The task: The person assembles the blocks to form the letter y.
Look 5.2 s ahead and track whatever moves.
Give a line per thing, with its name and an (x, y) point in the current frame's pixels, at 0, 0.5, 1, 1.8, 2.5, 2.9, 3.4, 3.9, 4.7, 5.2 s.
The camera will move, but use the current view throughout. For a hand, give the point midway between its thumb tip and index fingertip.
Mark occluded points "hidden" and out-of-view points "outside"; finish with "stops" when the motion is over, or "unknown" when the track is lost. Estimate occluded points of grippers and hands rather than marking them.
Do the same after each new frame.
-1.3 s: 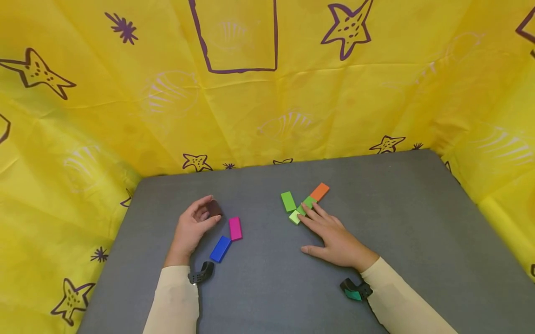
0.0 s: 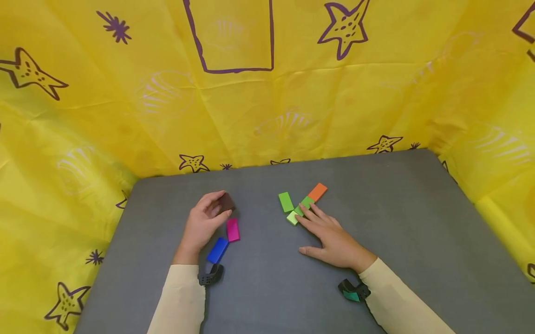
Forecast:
brown block: (227, 203) (243, 195) (253, 187) (271, 183) (274, 183) (274, 183) (278, 184) stops
left hand: (224, 203) (241, 196) (251, 186) (268, 182) (270, 178) (270, 179) (274, 180) (275, 181) (261, 168) (237, 163)

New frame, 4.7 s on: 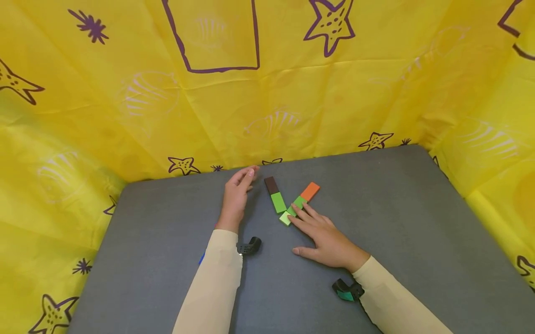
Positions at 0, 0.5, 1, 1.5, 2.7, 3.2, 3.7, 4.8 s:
pink block: (221, 230) (221, 230) (221, 230) (221, 230) (223, 234) (228, 233) (226, 231) (238, 228)
left hand: (252, 169) (225, 165) (201, 183) (195, 205) (219, 227) (228, 230) (225, 229) (235, 225)

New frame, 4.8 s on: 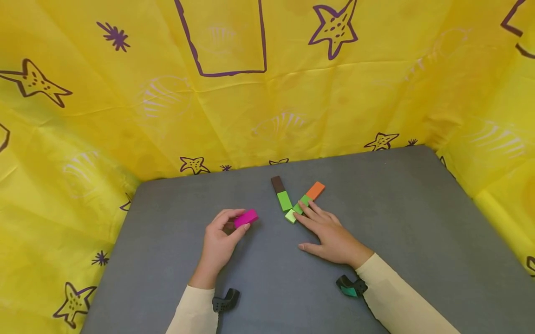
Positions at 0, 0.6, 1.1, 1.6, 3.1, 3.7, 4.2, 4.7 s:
pink block: (245, 219) (259, 223) (268, 225) (278, 228) stops
left hand: (242, 221) (257, 224) (267, 227) (278, 230) (273, 233) (273, 233) (272, 232) (263, 222)

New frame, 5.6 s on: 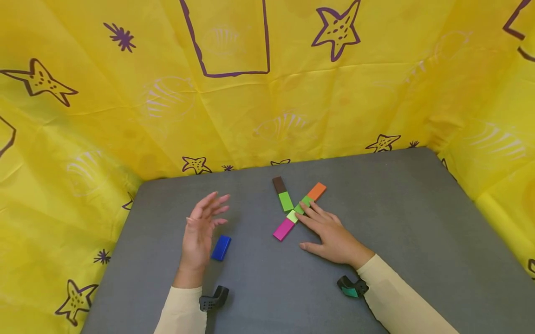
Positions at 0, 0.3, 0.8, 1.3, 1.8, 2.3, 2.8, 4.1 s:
blue block: (221, 248) (221, 248) (221, 248) (220, 246) (217, 240) (217, 238) (230, 241) (266, 248)
left hand: (200, 205) (188, 210) (198, 228) (216, 238) (216, 239) (217, 238) (230, 241) (256, 248)

